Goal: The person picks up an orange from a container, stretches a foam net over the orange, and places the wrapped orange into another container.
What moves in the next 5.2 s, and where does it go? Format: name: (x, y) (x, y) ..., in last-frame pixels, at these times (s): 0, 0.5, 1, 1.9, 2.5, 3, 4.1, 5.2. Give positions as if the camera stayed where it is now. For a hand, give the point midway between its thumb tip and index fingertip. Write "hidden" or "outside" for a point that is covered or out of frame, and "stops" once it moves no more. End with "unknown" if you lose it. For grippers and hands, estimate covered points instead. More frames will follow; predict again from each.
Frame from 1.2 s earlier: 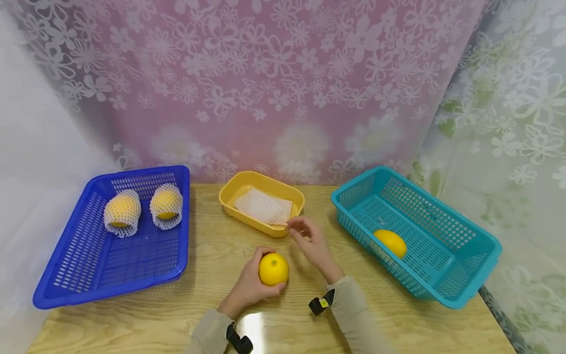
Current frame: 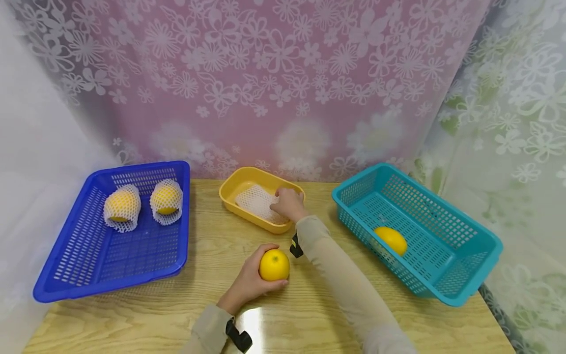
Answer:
orange: (274, 265) (275, 267) (275, 268) (275, 271) (275, 273) stops
white foam net: (256, 201) (261, 195) (267, 177) (281, 180) (281, 217) (277, 232) (269, 260) (273, 272)
left hand: (289, 263) (288, 263) (288, 263) (290, 266) (288, 268) (284, 264) (262, 250) (263, 254)
right hand: (279, 201) (282, 195) (287, 185) (298, 206) (298, 242) (293, 256) (279, 277) (295, 260)

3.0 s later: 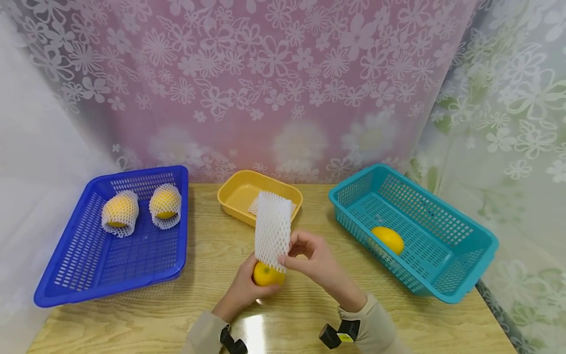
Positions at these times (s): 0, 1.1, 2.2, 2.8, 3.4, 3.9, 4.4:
white foam net: (272, 231) (265, 259) (269, 271) (265, 276) (267, 272) (269, 273) (271, 274)
left hand: (282, 265) (258, 250) (259, 254) (249, 252) (248, 254) (251, 254) (258, 252)
right hand: (289, 255) (274, 275) (290, 259) (283, 257) (286, 251) (289, 255) (289, 255)

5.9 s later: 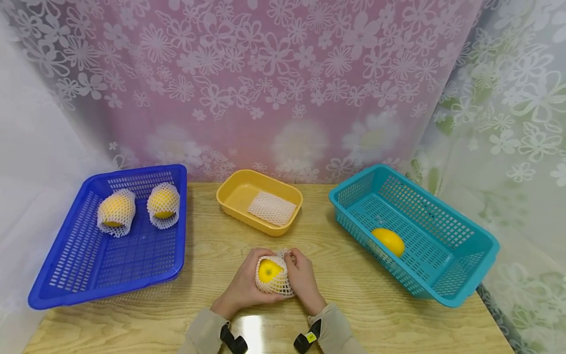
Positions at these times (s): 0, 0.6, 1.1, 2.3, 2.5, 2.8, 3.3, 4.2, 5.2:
orange: (270, 272) (269, 269) (260, 257) (251, 257) (252, 258) (259, 261) (262, 262) (267, 257) (270, 250)
white foam net: (274, 275) (271, 273) (266, 263) (257, 263) (259, 264) (262, 267) (264, 268) (267, 263) (268, 256)
left hand: (284, 274) (280, 268) (273, 254) (258, 248) (261, 251) (265, 254) (265, 253) (260, 246) (263, 248)

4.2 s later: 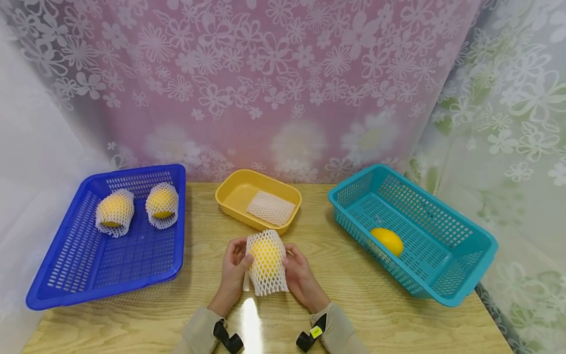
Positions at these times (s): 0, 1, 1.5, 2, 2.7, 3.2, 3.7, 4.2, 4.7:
orange: (266, 257) (268, 249) (268, 250) (263, 253) (246, 251) (204, 250) (144, 241) (91, 233) (89, 239)
white foam net: (266, 263) (267, 256) (268, 256) (263, 259) (246, 256) (203, 257) (144, 248) (92, 238) (90, 244)
left hand: (259, 246) (262, 248) (262, 244) (265, 249) (244, 245) (201, 243) (140, 230) (91, 224) (88, 232)
right hand: (287, 253) (290, 249) (290, 249) (283, 253) (278, 225) (237, 211) (199, 219) (188, 230) (189, 231)

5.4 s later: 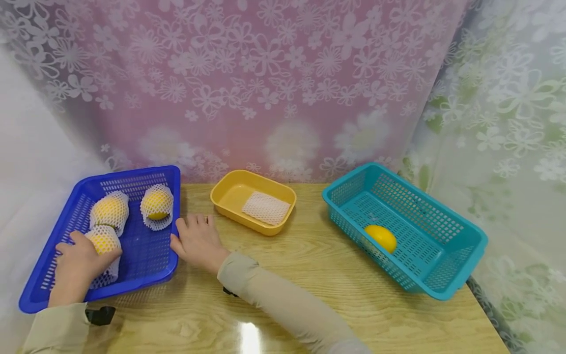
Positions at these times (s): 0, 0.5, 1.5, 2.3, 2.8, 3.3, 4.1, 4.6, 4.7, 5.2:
orange: (380, 239) (380, 239) (380, 239) (380, 239) (380, 239) (380, 239) (382, 239) (383, 236) (383, 234) (383, 215)
left hand: (102, 241) (106, 242) (146, 225) (243, 206) (293, 201) (332, 203) (349, 218) (350, 217) (349, 218) (350, 211)
right hand: (184, 232) (184, 232) (195, 230) (288, 192) (355, 190) (377, 220) (376, 232) (375, 227) (376, 224) (375, 206)

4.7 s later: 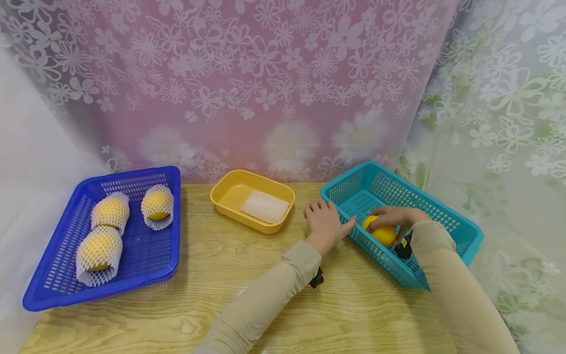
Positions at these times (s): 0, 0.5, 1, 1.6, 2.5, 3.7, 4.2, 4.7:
orange: (379, 230) (379, 211) (362, 203) (322, 223) (277, 252) (270, 265) stops
left hand: (347, 216) (347, 209) (349, 216) (326, 218) (281, 245) (281, 261) stops
right hand: (373, 222) (372, 203) (355, 201) (320, 218) (278, 249) (279, 265) (286, 233) (269, 200)

